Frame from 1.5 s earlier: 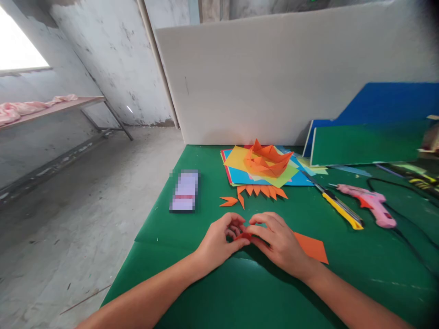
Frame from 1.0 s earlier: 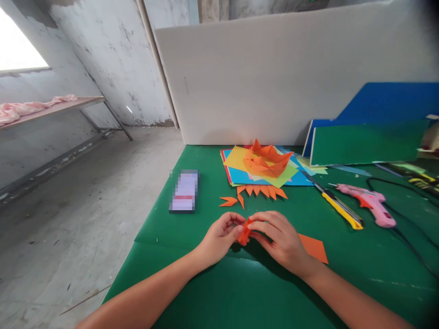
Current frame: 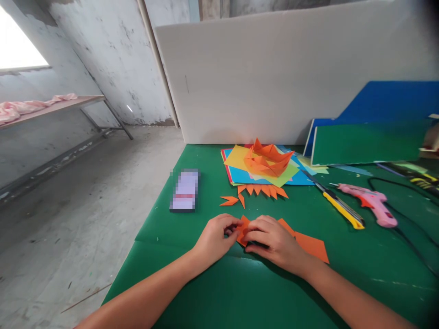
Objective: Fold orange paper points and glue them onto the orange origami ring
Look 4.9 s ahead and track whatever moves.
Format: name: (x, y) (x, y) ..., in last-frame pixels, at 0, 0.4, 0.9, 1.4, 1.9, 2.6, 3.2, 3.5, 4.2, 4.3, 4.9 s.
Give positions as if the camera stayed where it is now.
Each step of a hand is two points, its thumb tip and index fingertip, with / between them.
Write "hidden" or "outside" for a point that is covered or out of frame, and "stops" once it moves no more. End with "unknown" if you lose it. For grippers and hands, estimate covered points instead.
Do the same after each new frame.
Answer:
left hand: (239, 231)/(244, 227) (239, 233)/(247, 229) (236, 237)/(245, 228) (237, 237)/(247, 227) (239, 238)/(246, 228) (229, 236)/(241, 242) (230, 243)/(244, 247) (232, 246)/(241, 247) (228, 240)/(239, 244) stops
right hand: (246, 248)/(244, 244) (246, 239)/(243, 242) (245, 234)/(248, 239) (247, 234)/(249, 239) (244, 234)/(246, 238) (248, 242)/(245, 243) (248, 239)/(248, 245) (249, 239)/(248, 246) (249, 241)/(244, 242) (250, 241)/(246, 243) (250, 246)/(244, 244)

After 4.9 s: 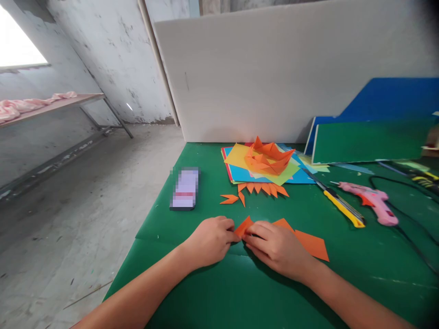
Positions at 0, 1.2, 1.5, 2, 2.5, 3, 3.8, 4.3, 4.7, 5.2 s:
small folded orange paper: (244, 228) (251, 238) (252, 241) stops
left hand: (230, 237)/(239, 245) (235, 240)/(247, 241) (233, 241)/(247, 242) (235, 240)/(245, 243) (235, 239)/(246, 244) (235, 240)/(248, 239) stops
right hand: (250, 244)/(244, 242) (252, 228)/(245, 224) (251, 226)/(245, 228) (252, 232)/(246, 235) (255, 231)/(248, 236) (255, 233)/(251, 239) (261, 229)/(254, 238) (252, 231)/(252, 233) stops

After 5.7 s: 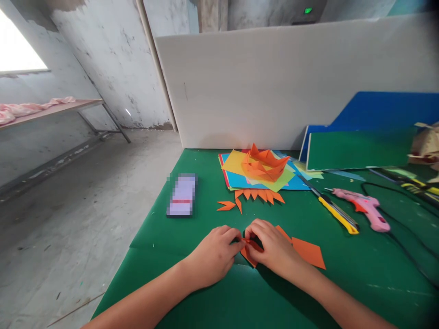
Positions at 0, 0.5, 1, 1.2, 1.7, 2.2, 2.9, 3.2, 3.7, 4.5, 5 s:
small folded orange paper: (250, 252) (250, 252) (250, 252) (250, 252) (250, 252) (250, 253) (250, 253) (250, 253) (250, 254) (251, 250) (246, 243)
right hand: (251, 242)/(250, 243) (249, 241)/(244, 241) (252, 241)/(249, 243) (252, 240)/(249, 242) (250, 241)/(251, 249) (252, 243)/(255, 255) (254, 244)/(257, 257) (254, 245)/(257, 256) (254, 251)/(262, 257) (265, 249)/(268, 256) (251, 250)/(242, 246)

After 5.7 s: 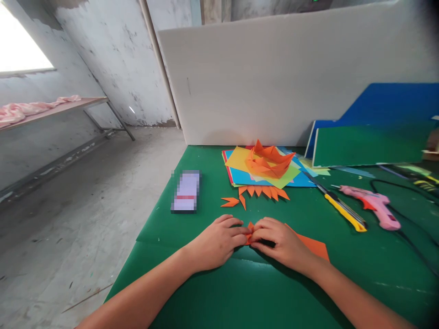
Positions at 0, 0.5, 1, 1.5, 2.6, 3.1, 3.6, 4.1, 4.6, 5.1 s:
left hand: (238, 246)/(253, 245) (233, 244)/(251, 243) (235, 243)/(248, 245) (243, 242)/(249, 241) (237, 247)/(247, 253) (236, 247)/(250, 249) (236, 249)/(253, 252) (244, 258)/(258, 249) (252, 268)/(262, 246) (254, 267)/(260, 248)
right hand: (252, 243)/(251, 246) (253, 240)/(253, 246) (254, 236)/(256, 243) (255, 236)/(256, 241) (255, 236)/(257, 240) (256, 235)/(260, 240) (262, 232)/(268, 238) (268, 224)/(257, 226) (258, 228)/(255, 229) (259, 226)/(254, 227)

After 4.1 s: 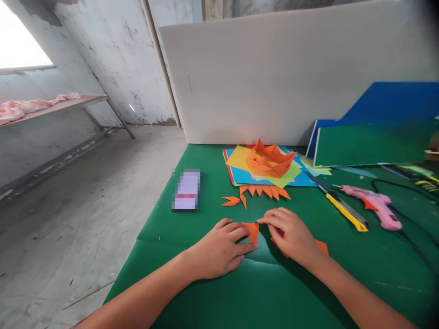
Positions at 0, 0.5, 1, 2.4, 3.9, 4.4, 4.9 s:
left hand: (246, 257)/(260, 248) (253, 267)/(263, 246) stops
right hand: (270, 223)/(258, 225) (259, 227)/(256, 228) (260, 225)/(255, 226) (257, 229)/(253, 235) (261, 232)/(252, 234) (265, 234)/(253, 236) (267, 233)/(256, 237)

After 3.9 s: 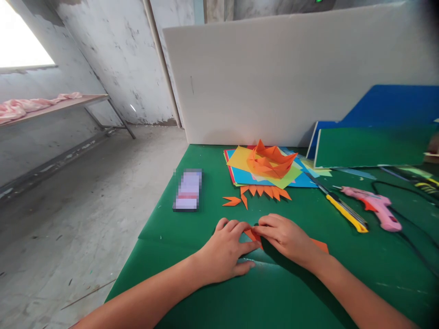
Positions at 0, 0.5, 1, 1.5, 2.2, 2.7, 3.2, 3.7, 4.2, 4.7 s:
right hand: (262, 232)/(253, 234) (266, 233)/(255, 235) (269, 233)/(258, 236) (275, 230)/(264, 234) (263, 239)/(254, 235) (266, 230)/(253, 230) (258, 247)/(255, 247) (254, 239)/(253, 244) (256, 236)/(259, 243) (258, 236)/(261, 241)

